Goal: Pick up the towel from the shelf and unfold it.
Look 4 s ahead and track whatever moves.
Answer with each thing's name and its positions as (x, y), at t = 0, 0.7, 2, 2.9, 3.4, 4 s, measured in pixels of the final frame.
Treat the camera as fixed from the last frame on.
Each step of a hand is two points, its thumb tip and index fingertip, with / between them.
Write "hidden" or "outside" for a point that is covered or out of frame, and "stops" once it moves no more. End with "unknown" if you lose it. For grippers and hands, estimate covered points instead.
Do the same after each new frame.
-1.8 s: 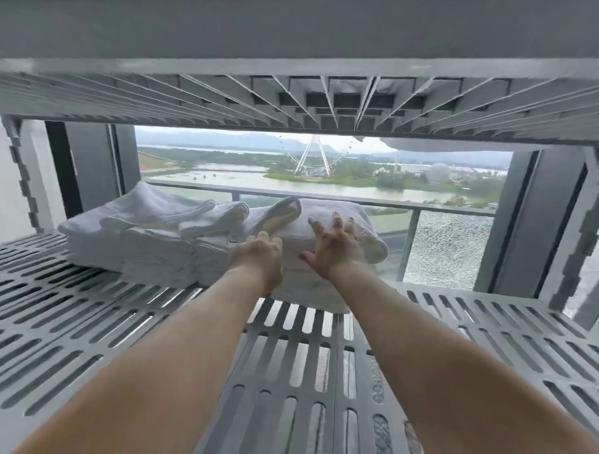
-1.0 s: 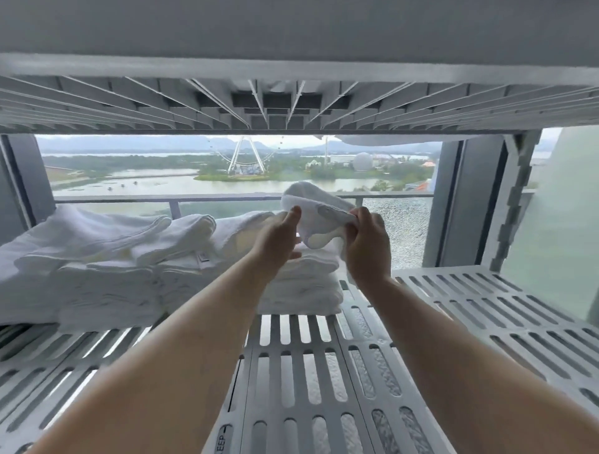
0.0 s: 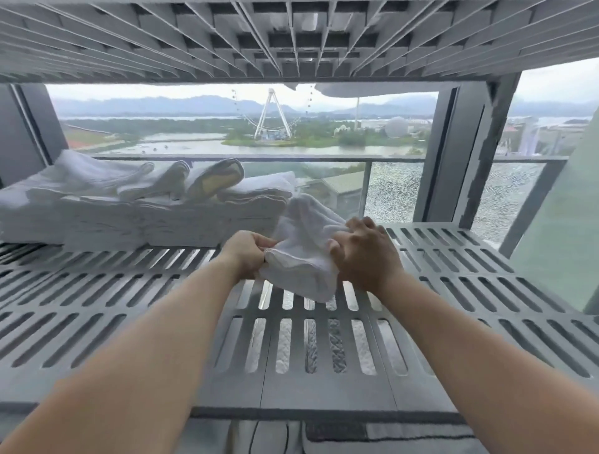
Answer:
white towel: (307, 248) (342, 258) stops
white towel: (213, 180) (213, 180) (170, 161) (105, 218) (84, 270) outside
left hand: (269, 262)/(284, 254) (172, 244)/(183, 246) (144, 201)/(145, 202) (117, 241)/(128, 242) (91, 248)/(99, 259) (92, 215)/(86, 201)
right hand: (333, 239)/(338, 249) (229, 225)/(240, 233) (226, 137)/(235, 139) (221, 168)/(225, 168) (192, 239)/(184, 236) (135, 198)/(136, 185)

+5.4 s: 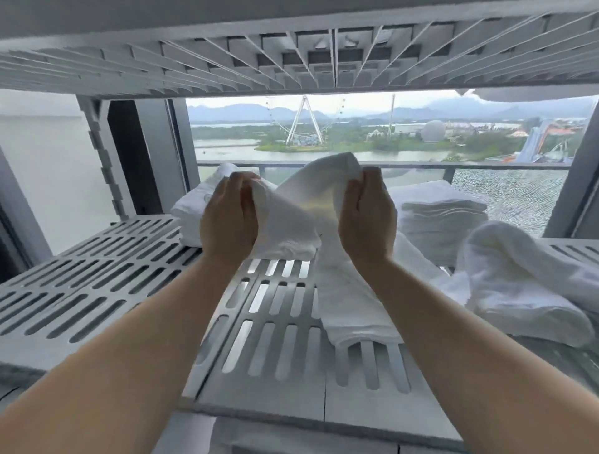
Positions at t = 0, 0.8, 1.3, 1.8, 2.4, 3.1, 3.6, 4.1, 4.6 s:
white towel: (524, 281) (524, 281) (524, 281) (524, 281) (524, 281) (524, 281) (524, 281) (510, 283) (508, 289)
white towel: (298, 206) (297, 280) stops
white towel: (201, 195) (201, 195) (201, 195) (212, 182) (207, 211) (143, 285) (223, 272) stops
left hand: (244, 187)/(254, 184) (221, 244)/(220, 237) (192, 220)/(195, 204) (190, 201)/(198, 198) (162, 229)/(171, 221) (201, 287)/(205, 274) (436, 288)/(438, 272) (530, 289)/(493, 257) (555, 309)/(548, 281)
right hand: (359, 182)/(356, 189) (276, 223)/(278, 223) (244, 209)/(242, 187) (266, 191)/(259, 189) (264, 203)/(258, 210) (295, 289)/(288, 274) (489, 278)/(476, 279) (565, 290)/(580, 277) outside/(593, 282)

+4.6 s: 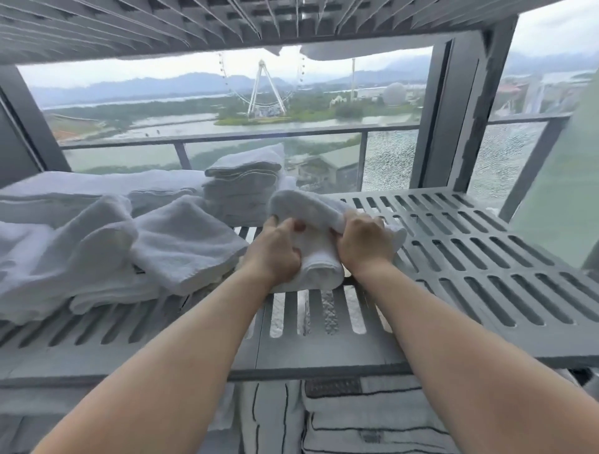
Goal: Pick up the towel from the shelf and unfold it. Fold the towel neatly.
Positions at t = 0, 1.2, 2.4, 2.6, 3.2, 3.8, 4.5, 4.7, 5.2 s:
white towel: (316, 239) (337, 238) (342, 228) (350, 250) (362, 263) (344, 281) (347, 284) (349, 282) (361, 282)
left hand: (292, 251)/(301, 228) (317, 285)/(314, 259) (278, 240)/(291, 217) (312, 260)/(328, 229) (401, 300)/(365, 283) (333, 247)/(317, 262) (329, 240)/(318, 232) (337, 244)/(323, 234) (381, 285)/(358, 279)
right hand: (344, 227)/(346, 224) (373, 230)/(375, 249) (429, 221)/(435, 223) (409, 242)/(412, 248) (426, 202)/(433, 206) (425, 202)/(418, 208) (402, 224)/(403, 220) (405, 224)/(405, 229) (400, 249)/(402, 254)

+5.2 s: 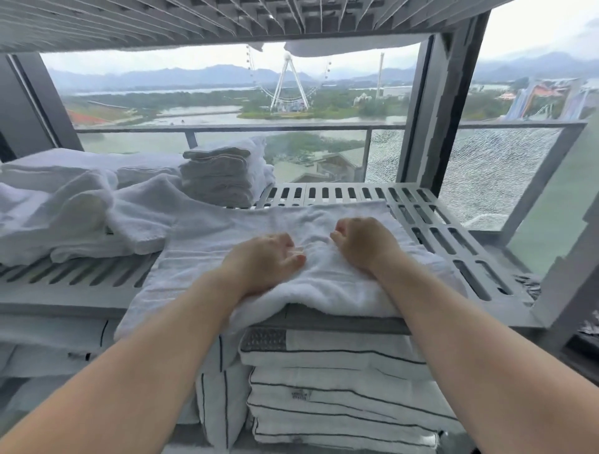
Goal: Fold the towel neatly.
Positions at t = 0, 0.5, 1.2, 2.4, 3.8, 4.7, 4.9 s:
white towel: (309, 260) (302, 265) (316, 267) (291, 271) (295, 259) (282, 265) (279, 269)
left hand: (303, 256)/(292, 252) (278, 255)/(279, 253) (272, 254)/(278, 255) (239, 247)/(235, 246) (217, 251)/(201, 252) (240, 244)/(240, 248) (244, 233)/(235, 236)
right hand: (335, 230)/(340, 235) (348, 238)/(355, 235) (402, 260)/(386, 251) (264, 246)/(265, 246) (231, 248)/(234, 249) (294, 247)/(309, 253) (290, 237)/(313, 243)

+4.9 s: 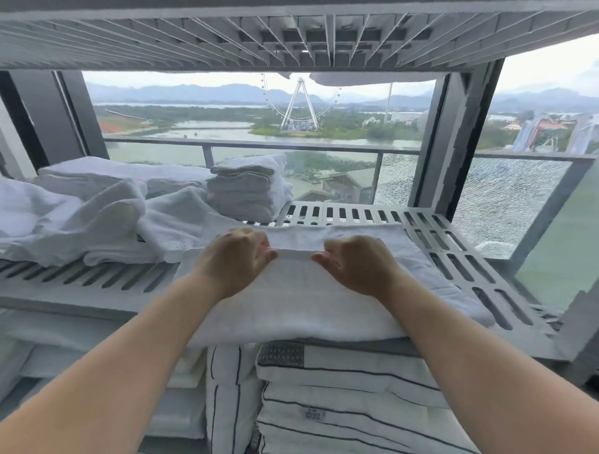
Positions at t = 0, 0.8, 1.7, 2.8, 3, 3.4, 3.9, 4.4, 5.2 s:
white towel: (304, 286) (310, 298) (319, 325) (319, 277) (312, 277) (310, 277) (309, 277) (304, 280) (291, 284)
left hand: (272, 248)/(263, 251) (258, 274)/(244, 279) (248, 303)/(214, 331) (265, 254)/(253, 266) (264, 248)/(250, 260) (253, 250)/(242, 260) (245, 247)/(223, 253) (250, 243)/(237, 262) (246, 247)/(236, 248)
right hand: (316, 254)/(337, 261) (364, 280)/(383, 282) (422, 307)/(441, 322) (373, 239)/(391, 260) (369, 248)/(388, 266) (371, 249)/(390, 268) (375, 248)/(388, 263) (320, 249)/(332, 256) (269, 248)/(284, 260)

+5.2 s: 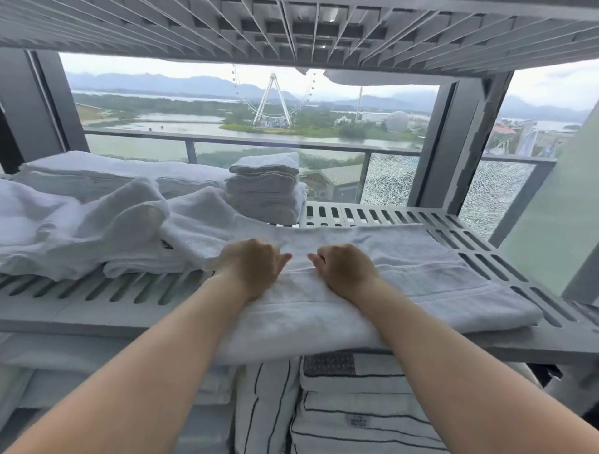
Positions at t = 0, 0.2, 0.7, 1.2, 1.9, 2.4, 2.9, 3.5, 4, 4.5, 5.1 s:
white towel: (337, 290) (342, 289) (349, 295) (357, 293) (365, 280) (376, 296) (399, 308) (402, 315) (378, 316) (367, 312) (381, 316)
left hand: (290, 252)/(274, 254) (301, 265)/(293, 256) (333, 247)/(323, 238) (319, 231)/(310, 228) (329, 223)/(313, 227) (361, 263)/(340, 260) (356, 317)/(343, 316) (375, 352)/(363, 314) (270, 333)/(287, 310) (292, 351)/(282, 336) (396, 345)/(403, 302)
right hand: (312, 253)/(325, 265) (316, 256)/(327, 260) (386, 244)/(387, 239) (404, 226)/(389, 222) (430, 226)/(422, 229) (480, 265)/(464, 262) (506, 300)/(483, 297) (511, 317)/(493, 323) (410, 319)/(403, 306) (403, 315)/(389, 294) (444, 351)/(426, 331)

